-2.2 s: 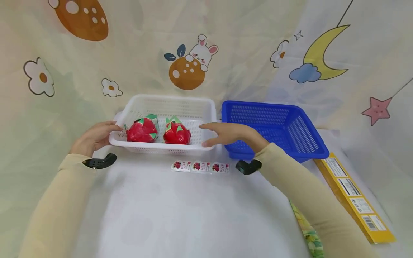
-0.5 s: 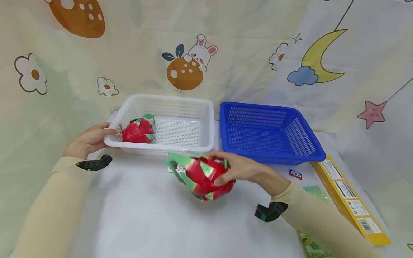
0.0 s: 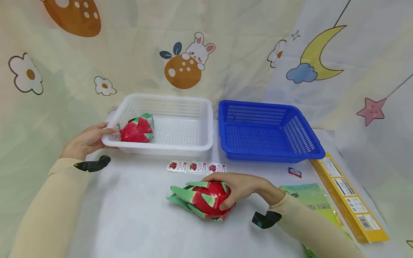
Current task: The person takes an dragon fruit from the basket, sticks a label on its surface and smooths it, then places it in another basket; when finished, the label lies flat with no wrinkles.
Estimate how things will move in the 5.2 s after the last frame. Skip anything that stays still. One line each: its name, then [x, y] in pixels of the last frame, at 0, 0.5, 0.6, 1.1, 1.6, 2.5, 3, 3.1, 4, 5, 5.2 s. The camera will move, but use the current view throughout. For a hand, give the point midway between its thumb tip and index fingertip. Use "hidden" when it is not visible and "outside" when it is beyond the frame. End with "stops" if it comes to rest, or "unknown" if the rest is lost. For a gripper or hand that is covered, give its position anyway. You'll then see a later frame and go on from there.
red and green dragon fruit: [208, 200] [206, 201] [206, 201] [215, 201] [214, 201] [210, 200] [210, 200] [210, 200] [208, 200] [212, 199] [216, 199]
white and red fruit label sticker: [217, 168] [217, 168] [217, 168] [217, 168] [216, 166] [221, 168] [254, 201] [249, 212] [248, 213] [245, 210] [242, 210]
left hand: [118, 123] [120, 115] [142, 125] [216, 201] [216, 201] [199, 176] [199, 177] [199, 177] [200, 178] [220, 188] [223, 196]
right hand: [212, 196] [212, 197] [213, 196] [229, 174] [211, 166] [220, 167] [245, 197] [240, 206] [227, 195] [223, 198] [224, 197]

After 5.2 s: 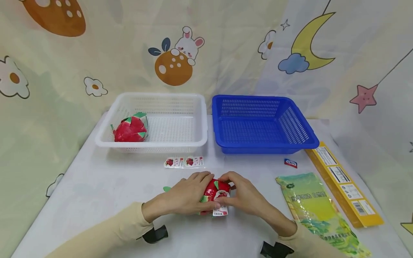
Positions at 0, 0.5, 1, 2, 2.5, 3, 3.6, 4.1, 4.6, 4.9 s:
red and green dragon fruit: [212, 195] [212, 195] [213, 195] [212, 197] [212, 197] [209, 197] [239, 161] [262, 113] [251, 120] [251, 119]
white and red fruit label sticker: [221, 202] [221, 203] [220, 202] [221, 202] [221, 201] [220, 201] [251, 168] [274, 115] [263, 119] [261, 118]
left hand: [218, 192] [217, 190] [217, 190] [212, 196] [210, 195] [211, 197] [241, 160] [265, 112] [255, 117] [253, 116]
right hand: [219, 192] [221, 187] [218, 196] [265, 152] unknown

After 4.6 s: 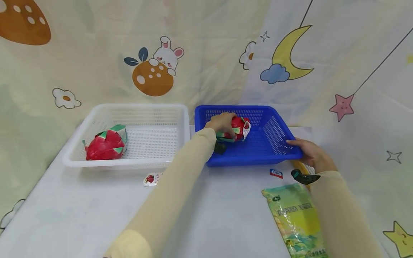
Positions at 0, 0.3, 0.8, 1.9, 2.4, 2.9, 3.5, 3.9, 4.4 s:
red and green dragon fruit: [235, 129] [235, 128] [233, 127] [227, 129] stops
left hand: [239, 126] [237, 125] [233, 122] [79, 137] [82, 138] stops

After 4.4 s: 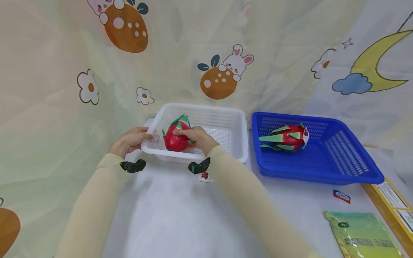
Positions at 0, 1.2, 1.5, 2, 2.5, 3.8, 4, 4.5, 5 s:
red and green dragon fruit: [177, 136] [242, 235] [238, 230] [238, 224] [240, 219] stops
white and red fruit label sticker: [230, 177] [230, 177] [230, 177] [230, 177] [230, 177] [224, 177] [223, 178] [244, 184] [273, 193]
left hand: [155, 134] [153, 131] [156, 124] [230, 206] [237, 215] [215, 185] stops
right hand: [181, 131] [242, 231] [242, 223] [242, 214] [244, 207] [225, 179] [225, 179] [235, 183] [276, 194]

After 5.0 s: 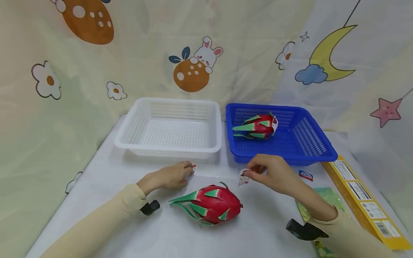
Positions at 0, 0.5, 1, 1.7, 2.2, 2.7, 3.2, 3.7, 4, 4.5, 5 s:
white and red fruit label sticker: [244, 177] [232, 206] [229, 202] [231, 202] [230, 207] stops
left hand: [189, 179] [191, 179] [195, 177] [209, 171] [227, 201] [226, 202] stops
right hand: [246, 178] [235, 201] [230, 200] [229, 199] [228, 200] [226, 198] [227, 201] [229, 203] [228, 195] [225, 190] [226, 194]

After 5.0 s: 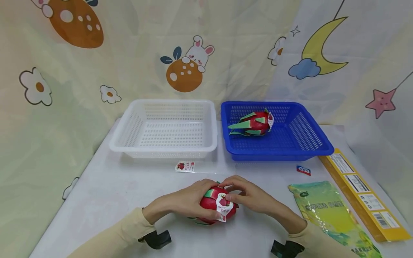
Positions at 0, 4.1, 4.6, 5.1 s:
red and green dragon fruit: [212, 204] [276, 136] [271, 130] [272, 134]
white and red fruit label sticker: [223, 206] [288, 142] [284, 134] [285, 135]
left hand: [221, 203] [278, 135] [275, 127] [276, 131]

